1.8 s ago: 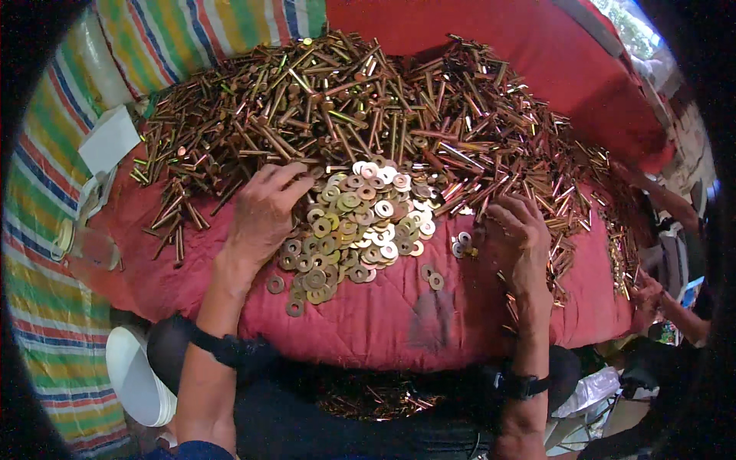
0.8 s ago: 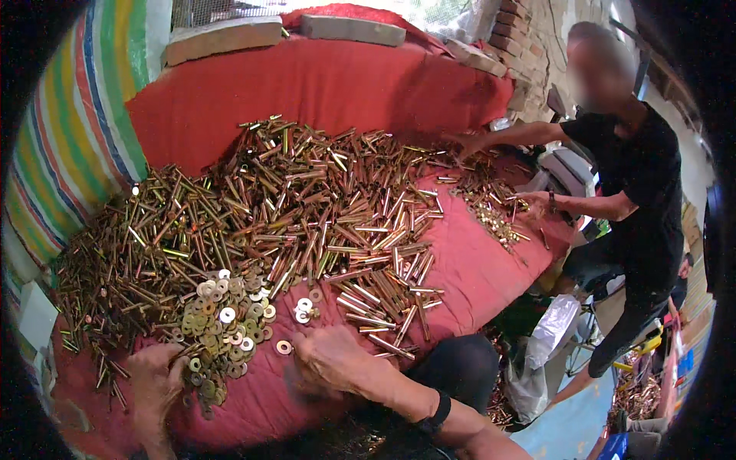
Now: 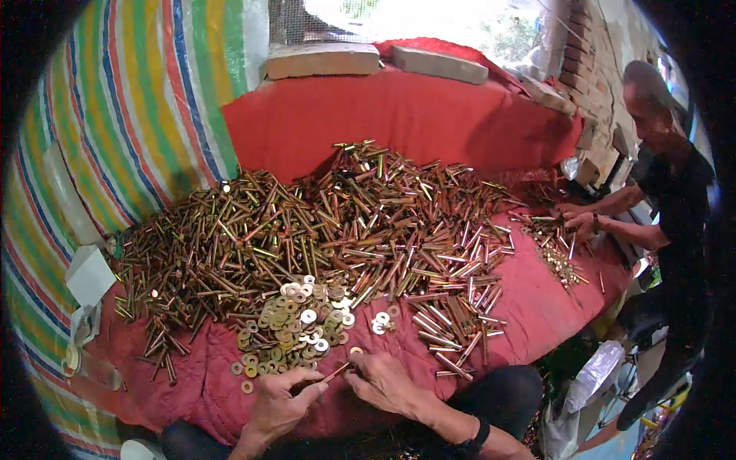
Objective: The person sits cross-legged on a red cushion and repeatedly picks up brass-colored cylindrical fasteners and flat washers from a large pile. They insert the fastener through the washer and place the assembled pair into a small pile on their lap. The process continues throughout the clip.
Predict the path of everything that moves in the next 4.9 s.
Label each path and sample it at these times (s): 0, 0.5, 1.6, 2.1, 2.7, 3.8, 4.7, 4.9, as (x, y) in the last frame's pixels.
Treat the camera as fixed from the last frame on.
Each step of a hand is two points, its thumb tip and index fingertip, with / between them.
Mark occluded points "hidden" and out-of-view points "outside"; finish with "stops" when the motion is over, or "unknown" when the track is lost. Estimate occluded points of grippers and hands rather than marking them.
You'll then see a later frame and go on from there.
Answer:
long brass bolt: (333, 374) (348, 374) (332, 382) (328, 387) (338, 395) (343, 391) (339, 381) (337, 383)
left hand: (325, 385)/(325, 374) (341, 385)/(347, 379) (327, 391)/(325, 378) (320, 395)/(317, 388) (320, 386)/(335, 371) (335, 396)/(345, 392) (331, 386)/(337, 379) (330, 391)/(334, 387)
right hand: (345, 376)/(352, 371) (354, 382)/(355, 372) (337, 390)/(348, 381) (333, 394)/(342, 380) (333, 419)/(339, 409) (365, 333)/(364, 346) (400, 325)/(399, 317) (400, 335)/(397, 311)

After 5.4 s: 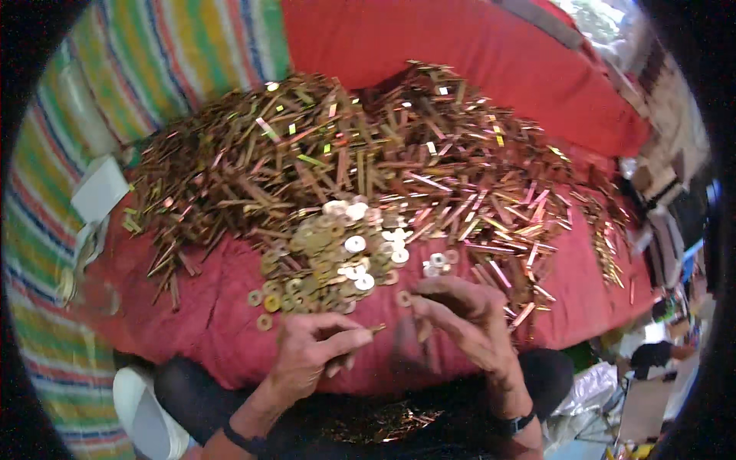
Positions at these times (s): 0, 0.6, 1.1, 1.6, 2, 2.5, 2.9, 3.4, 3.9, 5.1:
long brass bolt: (374, 330) (375, 343) (373, 347) (377, 336) (377, 337) (383, 341) (383, 341) (380, 349) (386, 348) (384, 342)
left hand: (364, 333)/(365, 338) (364, 347)/(366, 354) (363, 345)/(367, 355) (374, 345)/(365, 338) (375, 344)/(367, 337) (372, 344)/(374, 342) (376, 346)/(372, 340) (366, 344)/(366, 358) (373, 351)/(372, 351) (373, 342)/(376, 350)
right hand: (423, 306)/(417, 297) (396, 354)/(391, 331) (406, 367)/(387, 331) (397, 342)/(394, 324) (398, 344)/(393, 321) (400, 350)/(395, 328) (403, 348)/(396, 326) (405, 361)/(391, 331) (400, 353)/(400, 336) (425, 308)/(422, 340)

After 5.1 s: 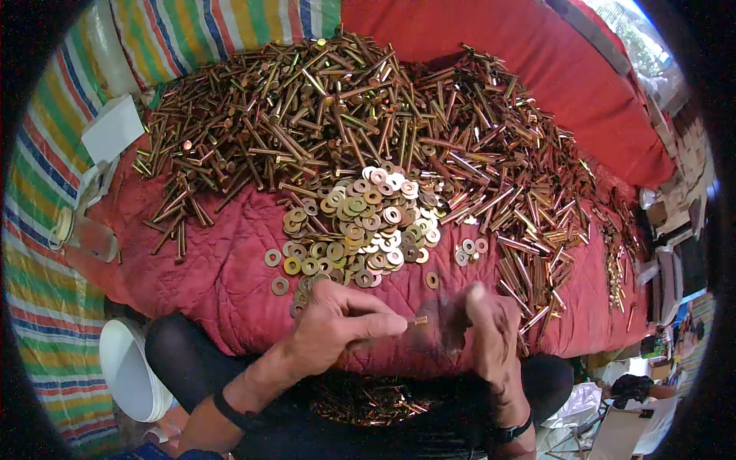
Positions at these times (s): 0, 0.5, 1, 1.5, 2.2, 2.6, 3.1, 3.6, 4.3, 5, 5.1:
long brass bolt: (409, 323) (382, 278) (378, 276) (390, 291) (392, 293) (403, 304) (405, 324) (409, 324) stops
left hand: (399, 322)/(399, 330) (370, 280)/(372, 295) (364, 278)/(369, 294) (379, 294)/(381, 310) (379, 297)/(381, 309) (388, 309)/(389, 318) (390, 323)/(389, 337) (398, 326)/(396, 327) (396, 325)/(395, 340) stops
right hand: (460, 292)/(448, 326) (485, 282)/(491, 280) (448, 304)/(449, 295) (477, 260)/(481, 251) (473, 263)/(475, 250) (454, 290)/(444, 275) (427, 332)/(422, 311) (424, 335)/(421, 312) (427, 331)/(427, 306) stops

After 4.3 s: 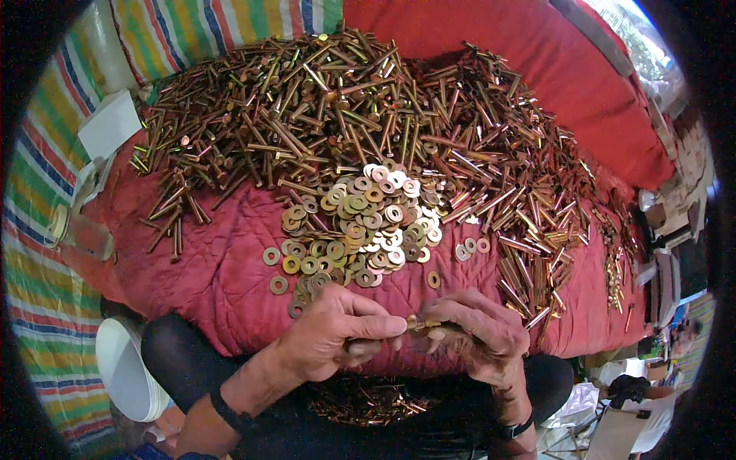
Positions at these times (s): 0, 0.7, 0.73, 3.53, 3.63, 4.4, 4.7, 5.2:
bunch of brass sleeves: (531, 278) (531, 278) (531, 278) (531, 278) (531, 278) (541, 284) (557, 277) (551, 279)
left hand: (398, 326)/(397, 341) (399, 323)/(395, 344) (400, 323)/(396, 344) (405, 346)/(405, 346) (402, 340)/(406, 337) (403, 307)/(401, 296) (418, 289)/(415, 280) (449, 294)/(472, 260)
right hand: (430, 332)/(429, 307) (430, 335)/(430, 312) (431, 334)/(430, 311) (464, 302)/(469, 303) (465, 298)/(469, 295) (511, 324)/(504, 310) (512, 289)/(510, 279) (570, 268)/(577, 263)

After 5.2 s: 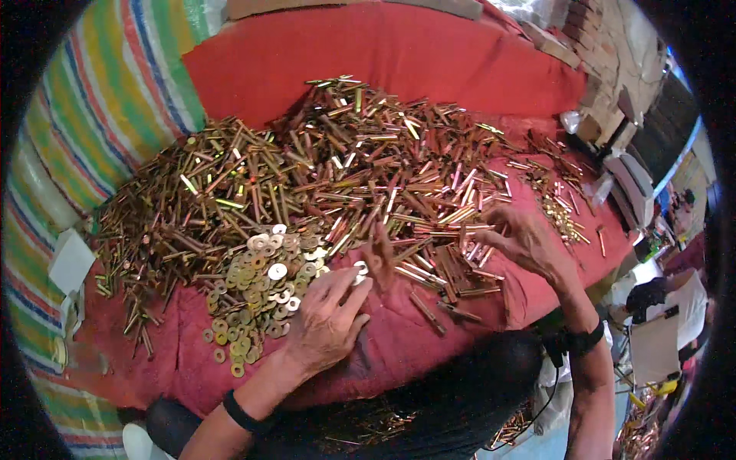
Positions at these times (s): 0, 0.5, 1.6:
left hand: (362, 317)/(366, 281) (367, 322)/(374, 300) (365, 320)/(375, 293)
right hand: (480, 240)/(492, 230) (478, 307)/(472, 272) (556, 232)/(563, 227)

